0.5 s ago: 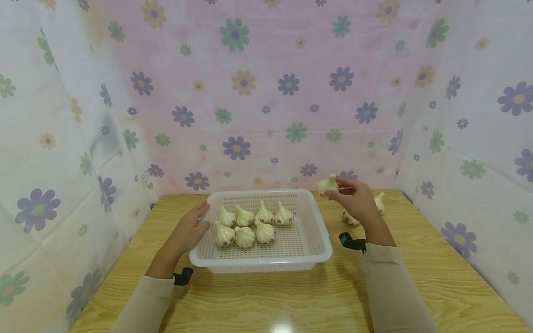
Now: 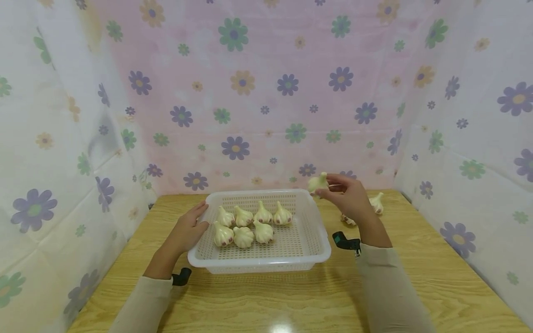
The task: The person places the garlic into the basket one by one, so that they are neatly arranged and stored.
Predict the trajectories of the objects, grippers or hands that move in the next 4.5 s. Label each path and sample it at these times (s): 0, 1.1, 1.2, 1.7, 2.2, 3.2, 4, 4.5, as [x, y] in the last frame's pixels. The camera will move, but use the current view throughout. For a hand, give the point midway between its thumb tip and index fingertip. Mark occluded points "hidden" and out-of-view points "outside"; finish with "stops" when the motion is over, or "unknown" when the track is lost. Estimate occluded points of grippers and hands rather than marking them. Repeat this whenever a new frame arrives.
white garlic bulb: [317, 184] [287, 214] [284, 216] [283, 225] [282, 229] [283, 230] [287, 228] [295, 229]
right hand: [326, 183] [292, 212] [291, 214] [289, 223] [288, 227] [290, 228] [295, 222] [299, 217]

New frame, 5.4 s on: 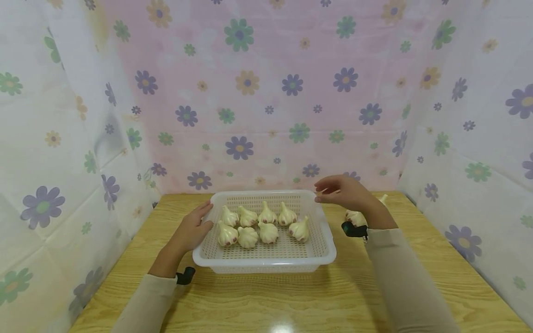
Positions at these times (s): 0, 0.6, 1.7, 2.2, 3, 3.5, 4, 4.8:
white garlic bulb: [356, 217] [356, 217] [356, 217] [355, 216] [355, 216] [355, 210] [352, 200] [323, 187]
right hand: [320, 194] [358, 184] [364, 208] [361, 212] [360, 215] [360, 211] [356, 200] [325, 188]

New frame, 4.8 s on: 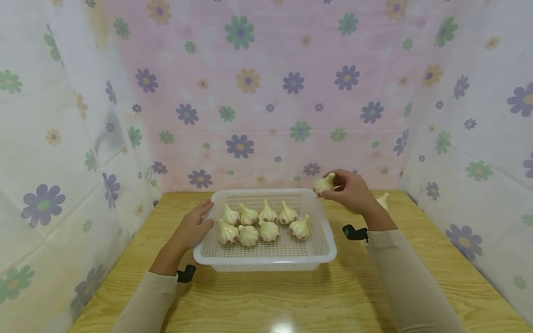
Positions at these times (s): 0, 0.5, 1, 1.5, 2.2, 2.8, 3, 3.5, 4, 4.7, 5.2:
white garlic bulb: [324, 186] [304, 188] [285, 201] [264, 217] [246, 237] [235, 246] [234, 248] [230, 249] stops
right hand: [326, 187] [307, 191] [286, 202] [268, 217] [250, 236] [241, 245] [239, 247] [236, 249] [235, 248] [235, 247] [240, 227]

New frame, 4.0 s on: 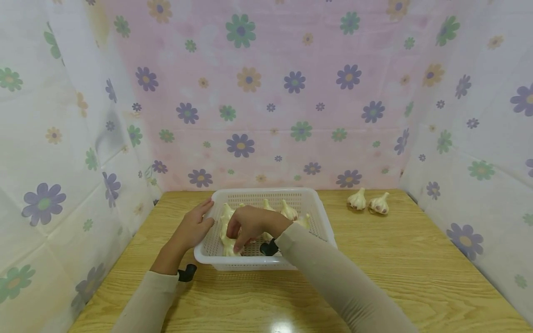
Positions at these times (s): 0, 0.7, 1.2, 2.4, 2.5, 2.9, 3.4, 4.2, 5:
white garlic bulb: [357, 200] [357, 200] [357, 200] [357, 200] [357, 200] [357, 200] [354, 199] [350, 200] [344, 185]
right hand: [236, 247] [236, 246] [241, 226] [343, 171] [350, 172] [360, 185] [364, 194] [353, 202] [347, 186]

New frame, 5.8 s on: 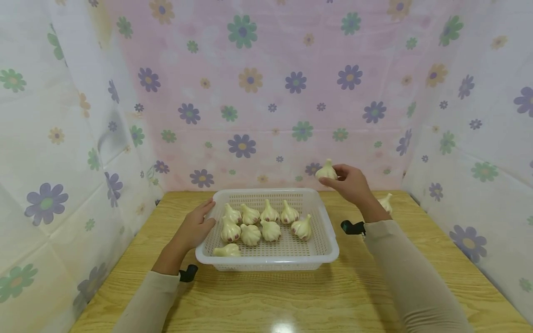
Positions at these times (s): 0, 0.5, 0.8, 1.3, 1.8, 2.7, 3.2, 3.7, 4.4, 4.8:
white garlic bulb: [326, 172] [310, 172] [300, 178] [283, 195] [268, 218] [255, 244] [254, 247] [254, 248] [254, 250] [256, 253]
right hand: [330, 174] [313, 175] [303, 180] [288, 196] [275, 218] [261, 242] [260, 247] [263, 250] [264, 252] [265, 245]

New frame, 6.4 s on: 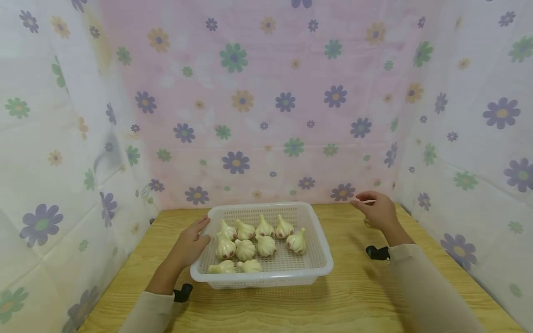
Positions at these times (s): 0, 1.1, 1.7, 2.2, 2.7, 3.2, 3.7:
white garlic bulb: hidden [374, 216] [373, 216] [372, 216] [364, 205] [349, 196] [317, 199]
right hand: [358, 200] [383, 214] [384, 218] [382, 218] [372, 207] [357, 197] [325, 202]

